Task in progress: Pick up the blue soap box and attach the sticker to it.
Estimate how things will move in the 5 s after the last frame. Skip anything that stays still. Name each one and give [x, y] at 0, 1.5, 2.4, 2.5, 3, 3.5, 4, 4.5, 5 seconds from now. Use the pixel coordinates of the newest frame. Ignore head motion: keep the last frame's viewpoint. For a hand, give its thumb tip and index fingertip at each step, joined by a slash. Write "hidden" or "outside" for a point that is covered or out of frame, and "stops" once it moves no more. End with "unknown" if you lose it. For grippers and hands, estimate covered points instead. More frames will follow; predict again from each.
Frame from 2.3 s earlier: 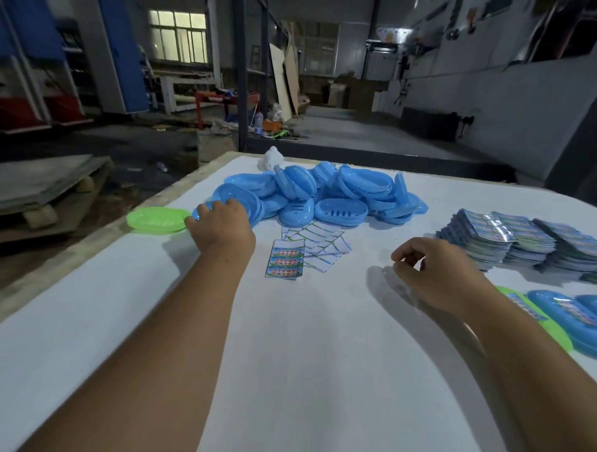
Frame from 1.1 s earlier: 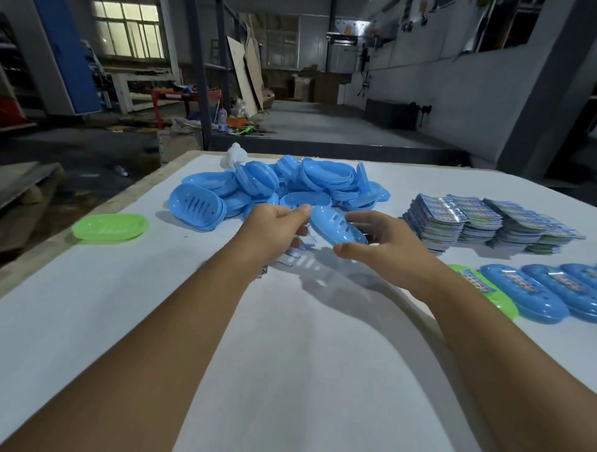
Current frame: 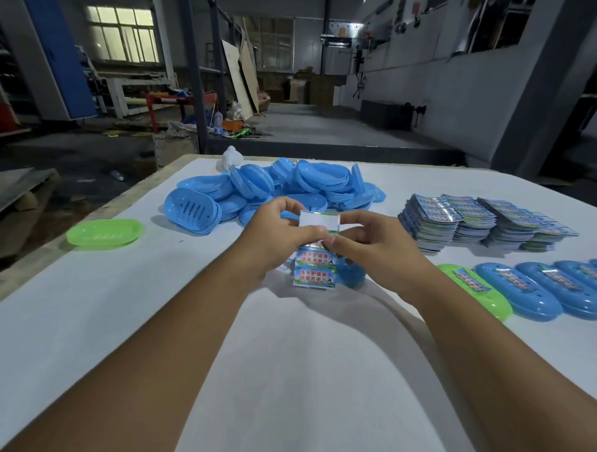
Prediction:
sticker sheet: [316, 251] [314, 243] [249, 254] [240, 256] stops
colorful sticker: [317, 242] [342, 231] [343, 235] [340, 235] [336, 236] [337, 234] [338, 238] [333, 255] [335, 256]
colorful sticker: [314, 277] [316, 262] hidden hidden hidden hidden hidden [235, 267] [235, 267]
left hand: [325, 229]/[306, 216] [294, 226]/[297, 224] [309, 229]/[307, 236] [333, 231]/[333, 235] [336, 231]/[337, 240] [335, 225]/[332, 235] [333, 229]/[328, 239] [317, 250]/[307, 265] [321, 253]/[312, 262]
right hand: [323, 236]/[327, 226] [354, 230]/[350, 245] [355, 233]/[362, 247] [350, 234]/[359, 248] [338, 232]/[345, 248] [343, 226]/[348, 244] [343, 234]/[353, 250] [342, 251]/[355, 263] [339, 252]/[354, 266]

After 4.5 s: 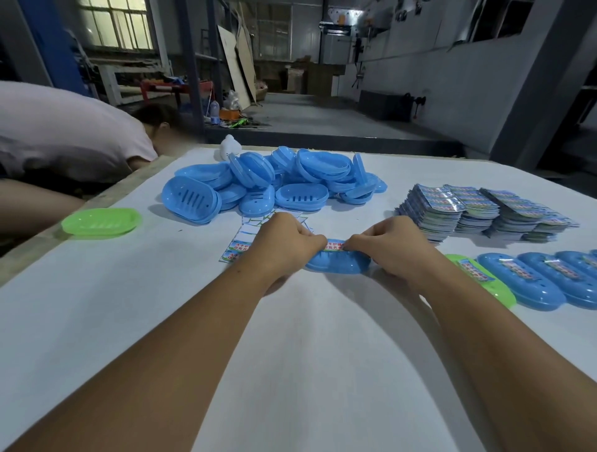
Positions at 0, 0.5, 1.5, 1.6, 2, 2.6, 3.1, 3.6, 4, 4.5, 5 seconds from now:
blue soap box: [337, 258] [339, 259] [428, 292] [442, 295] [484, 285] stops
blue soap box: [190, 199] [190, 199] [190, 199] [190, 199] [190, 199] [190, 199] [190, 199] [185, 191] [190, 195] [312, 203] [335, 251]
colorful sticker: [335, 245] [337, 246] hidden hidden hidden [477, 276] stops
left hand: [319, 241]/[309, 255] [323, 244]/[313, 253] [310, 219]/[302, 222] [309, 219]/[301, 223] [312, 222]/[303, 226] [247, 236]/[232, 239] [245, 240]/[228, 239] [209, 203]/[205, 211] [208, 198]/[204, 209] [286, 191]/[293, 197] [259, 212]/[258, 215]
right hand: [344, 242]/[357, 254] [341, 243]/[356, 257] [385, 273]/[407, 272] [397, 275]/[417, 272] [430, 258]/[406, 251] [354, 254]/[346, 252] [349, 256]/[341, 256] [350, 254]/[341, 255] [350, 255]/[341, 254] [331, 229]/[347, 184] [333, 256]/[336, 230]

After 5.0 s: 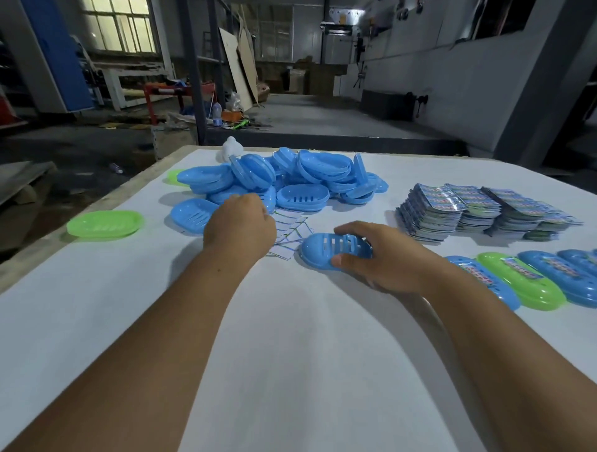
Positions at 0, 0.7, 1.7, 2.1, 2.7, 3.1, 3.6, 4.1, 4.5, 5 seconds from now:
sticker sheet: hidden [286, 225] [338, 221] [337, 222] [310, 220] [279, 237] [251, 234] stops
colorful sticker: hidden [284, 231] [336, 228] [334, 229] [357, 227] [345, 226] [340, 230] [334, 217] [340, 221] [337, 242]
colorful sticker: hidden [279, 246] [341, 248] [340, 248] [308, 236] [272, 253] hidden hidden hidden [246, 243]
left hand: [260, 213]/[259, 215] [284, 208]/[280, 208] [323, 229]/[318, 214] [326, 230]/[319, 219] [300, 221]/[306, 213] [261, 234]/[261, 234] [339, 220]/[343, 231] [336, 209]/[333, 223] [334, 210]/[332, 224] [328, 236]/[317, 249]
right hand: [333, 255]/[336, 229] [332, 235]/[336, 216] [340, 223]/[356, 224] [340, 223]/[347, 242] [357, 220]/[362, 239] [357, 222]/[367, 239] [344, 224]/[357, 237] [337, 211]/[335, 227] [349, 215]/[353, 231] [345, 237]/[368, 252]

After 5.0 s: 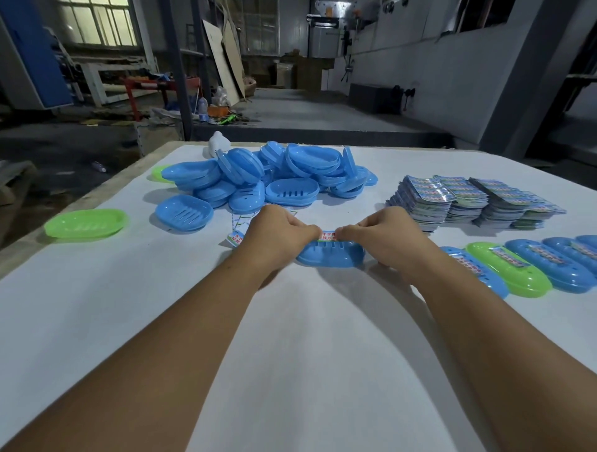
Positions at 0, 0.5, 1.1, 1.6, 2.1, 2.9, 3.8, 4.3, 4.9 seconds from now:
blue soap box: [330, 251] [332, 253] [331, 253] [345, 254] [458, 287] [483, 274] stops
blue soap box: [184, 212] [184, 212] [184, 212] [184, 212] [184, 212] [174, 201] [322, 210] [328, 244] [330, 246]
sticker sheet: [240, 232] [240, 232] [240, 232] [240, 232] [240, 232] [240, 232] [260, 227] [267, 225] [300, 198]
colorful sticker: [328, 236] [328, 240] [325, 242] [354, 246] hidden hidden [474, 265] stops
colorful sticker: [235, 240] [235, 240] [235, 240] [235, 240] [235, 240] [235, 240] hidden hidden [301, 223]
left hand: [318, 230]/[308, 244] [313, 235]/[303, 249] [321, 234]/[299, 247] [294, 206]/[284, 222] [299, 211]/[283, 222] [198, 218]/[191, 214] [285, 198]/[295, 202] [252, 220]/[239, 213] [290, 202]/[284, 199]
right hand: [336, 231]/[359, 245] [332, 236]/[350, 252] [327, 238]/[360, 244] [341, 255]/[321, 234] [415, 272]/[408, 250] [353, 244]/[343, 239] [319, 227]/[328, 185] [329, 252]/[329, 226] [330, 214]/[335, 196]

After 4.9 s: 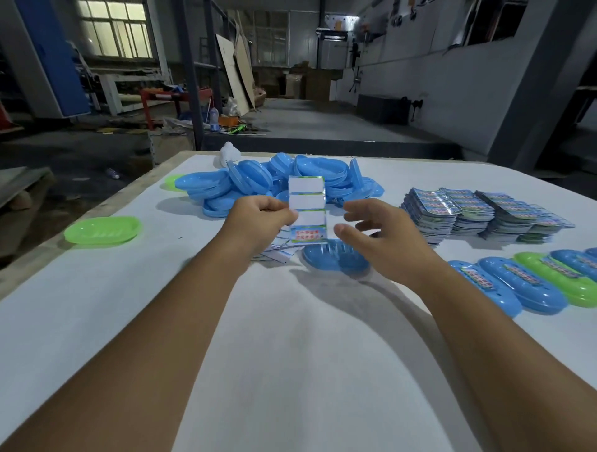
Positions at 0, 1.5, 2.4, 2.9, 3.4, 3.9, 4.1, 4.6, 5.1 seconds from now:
sticker sheet: [307, 210] [326, 218] [305, 230] [305, 236] [250, 238] stops
colorful sticker: [308, 234] [330, 241] [329, 239] [343, 234] [342, 234] [337, 234] [332, 225] [339, 225] [334, 230]
left hand: [298, 212]/[292, 210] [327, 236]/[313, 224] [293, 221]/[302, 229] [295, 236]/[302, 220] [294, 227]/[289, 228] [335, 231]/[341, 235] [332, 219]/[333, 230] [325, 211]/[326, 226] [322, 220]/[319, 230]
right hand: [336, 226]/[341, 207] [335, 235]/[343, 253] [346, 233]/[360, 252] [360, 226]/[369, 244] [357, 231]/[364, 245] [342, 230]/[353, 247] [331, 222]/[332, 239] [354, 221]/[361, 237] [348, 225]/[355, 240]

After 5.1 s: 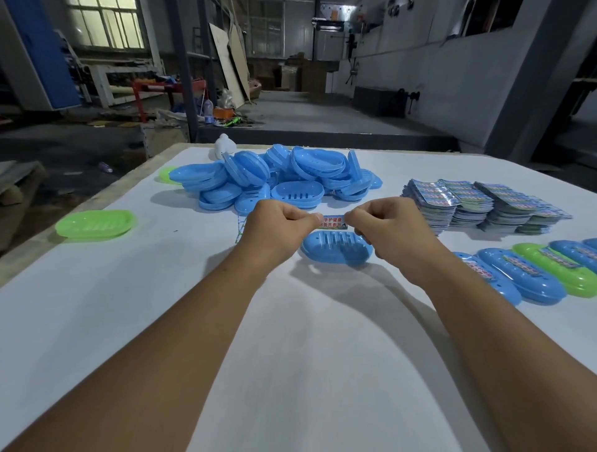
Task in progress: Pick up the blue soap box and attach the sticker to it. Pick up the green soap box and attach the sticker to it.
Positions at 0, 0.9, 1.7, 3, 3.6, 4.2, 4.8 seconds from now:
blue soap box: [337, 247] [342, 249] [340, 247] [489, 274] stops
green soap box: [95, 224] [95, 224] [95, 224] [95, 224] [95, 224] [215, 217] [327, 211]
colorful sticker: [333, 222] [336, 237] [335, 239] hidden hidden hidden hidden
left hand: [321, 211]/[318, 222] [328, 231]/[319, 243] [325, 215]/[306, 230] [302, 209]/[291, 231] [167, 197]/[152, 191] [169, 170]/[167, 179] [295, 196]/[306, 207]
right hand: [347, 216]/[355, 232] [341, 234]/[362, 244] [338, 232]/[365, 228] [424, 256]/[400, 239] [354, 252]/[348, 240] [355, 239]/[347, 227] [337, 227]/[343, 203]

